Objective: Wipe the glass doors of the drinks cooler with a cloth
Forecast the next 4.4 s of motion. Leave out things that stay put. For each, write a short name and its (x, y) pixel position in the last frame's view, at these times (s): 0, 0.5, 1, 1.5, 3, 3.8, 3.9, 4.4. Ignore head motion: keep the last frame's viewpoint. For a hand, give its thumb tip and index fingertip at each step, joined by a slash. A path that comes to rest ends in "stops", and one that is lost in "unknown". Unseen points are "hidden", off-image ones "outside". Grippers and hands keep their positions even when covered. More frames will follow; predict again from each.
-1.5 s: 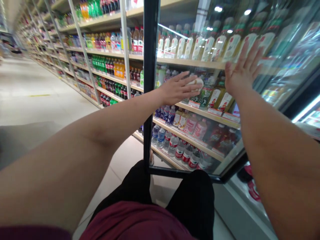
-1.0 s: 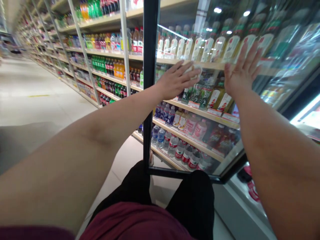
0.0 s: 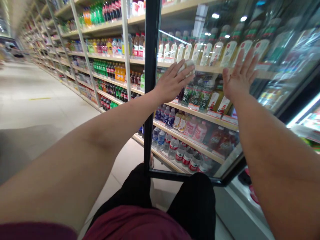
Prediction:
crumpled off-white cloth: (186, 70) (190, 81) (193, 87) (182, 69) (214, 85) (203, 81) (207, 79) (219, 78)
left hand: (181, 87)/(194, 79) (183, 93)/(195, 88) (183, 98)/(196, 93) (179, 85)/(192, 72) (184, 95)/(186, 76) stops
right hand: (225, 70)/(241, 49) (226, 70)/(241, 50) (224, 71)/(240, 53) (224, 73)/(240, 55) (212, 90)/(216, 73) (205, 90)/(200, 76) (207, 85)/(201, 73) (210, 86)/(212, 71)

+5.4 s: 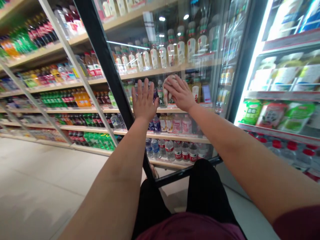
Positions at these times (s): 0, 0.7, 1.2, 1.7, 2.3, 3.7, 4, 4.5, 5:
crumpled off-white cloth: (170, 87) (176, 67) (173, 70) (179, 68) (179, 67) (168, 65) (171, 61) (167, 67) (167, 67)
left hand: (158, 99)/(153, 82) (158, 100)/(153, 83) (159, 98)/(153, 83) (159, 98)/(155, 82) (159, 80)/(152, 55) (157, 80)/(152, 56) (158, 78)/(150, 57) (158, 78)/(151, 57) (158, 78)/(154, 57)
right hand: (174, 94)/(165, 83) (176, 73)/(173, 58) (172, 76)/(169, 62) (180, 74)/(178, 58) (181, 75)/(178, 58) (171, 71)/(165, 54) (171, 71)/(168, 53) (168, 74)/(163, 58) (167, 76)/(162, 60)

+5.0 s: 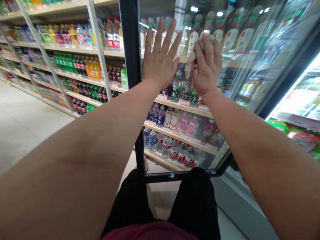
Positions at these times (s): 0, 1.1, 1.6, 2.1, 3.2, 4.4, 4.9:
crumpled off-white cloth: (200, 52) (203, 51) (202, 52) (213, 52) (215, 37) (215, 51) (207, 57)
left hand: (187, 60)/(189, 33) (180, 82)/(194, 30) (183, 79)/(194, 28) (183, 82)/(190, 27) (181, 79)/(193, 28) (180, 62)/(187, 30) (180, 62)/(188, 31)
right hand: (196, 63)/(196, 42) (191, 67)/(188, 51) (196, 65)/(191, 49) (204, 63)/(201, 43) (208, 49)/(208, 29) (208, 61)/(205, 42) (201, 68)/(196, 50)

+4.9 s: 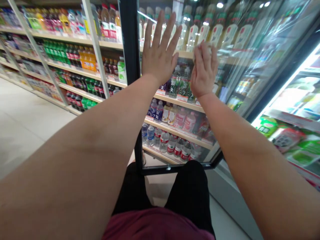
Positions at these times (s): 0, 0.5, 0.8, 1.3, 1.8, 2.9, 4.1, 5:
crumpled off-white cloth: (205, 53) (199, 57) (207, 55) (201, 59) (206, 51) (207, 39) (199, 47) (196, 53)
right hand: (199, 64)/(194, 46) (195, 68)/(189, 52) (200, 67)/(198, 49) (193, 69)/(192, 53) (203, 59)/(199, 43) (196, 52)/(195, 33) (193, 58)/(190, 41) (188, 66)/(186, 48)

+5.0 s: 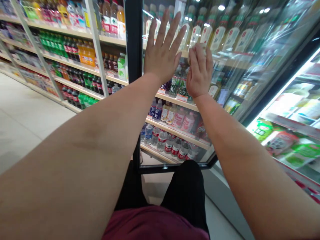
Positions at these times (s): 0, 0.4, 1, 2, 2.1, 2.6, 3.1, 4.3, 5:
crumpled off-white cloth: (198, 54) (209, 51) (217, 20) (210, 48) (204, 57) (215, 63) (200, 72) (178, 49) (169, 25)
left hand: (180, 55)/(189, 24) (183, 61)/(195, 24) (182, 62)/(195, 25) (181, 69)/(191, 28) (181, 64)/(191, 26) (177, 55)/(183, 31) (176, 57)/(182, 32) (184, 57)/(187, 40) (178, 50)/(183, 24)
right hand: (190, 66)/(189, 48) (201, 58)/(201, 39) (209, 33)/(210, 13) (203, 57)/(202, 36) (198, 65)/(194, 46) (205, 68)/(209, 51) (194, 77)/(193, 62) (193, 69)/(200, 49) (197, 75)/(201, 54)

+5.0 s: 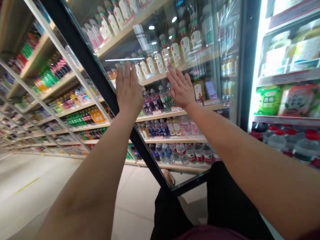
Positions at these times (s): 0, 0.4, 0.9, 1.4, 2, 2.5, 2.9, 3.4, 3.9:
crumpled off-white cloth: (130, 77) (132, 84) (150, 93) (149, 91) (138, 83) (141, 85) (137, 88) (156, 97) (153, 94)
left hand: (145, 86)/(140, 68) (147, 92)/(142, 75) (156, 99)/(158, 85) (152, 96)/(157, 84) (150, 93)/(152, 78) (149, 94)/(152, 78) (148, 95)/(152, 79) (155, 101)/(162, 95) (155, 100)/(162, 94)

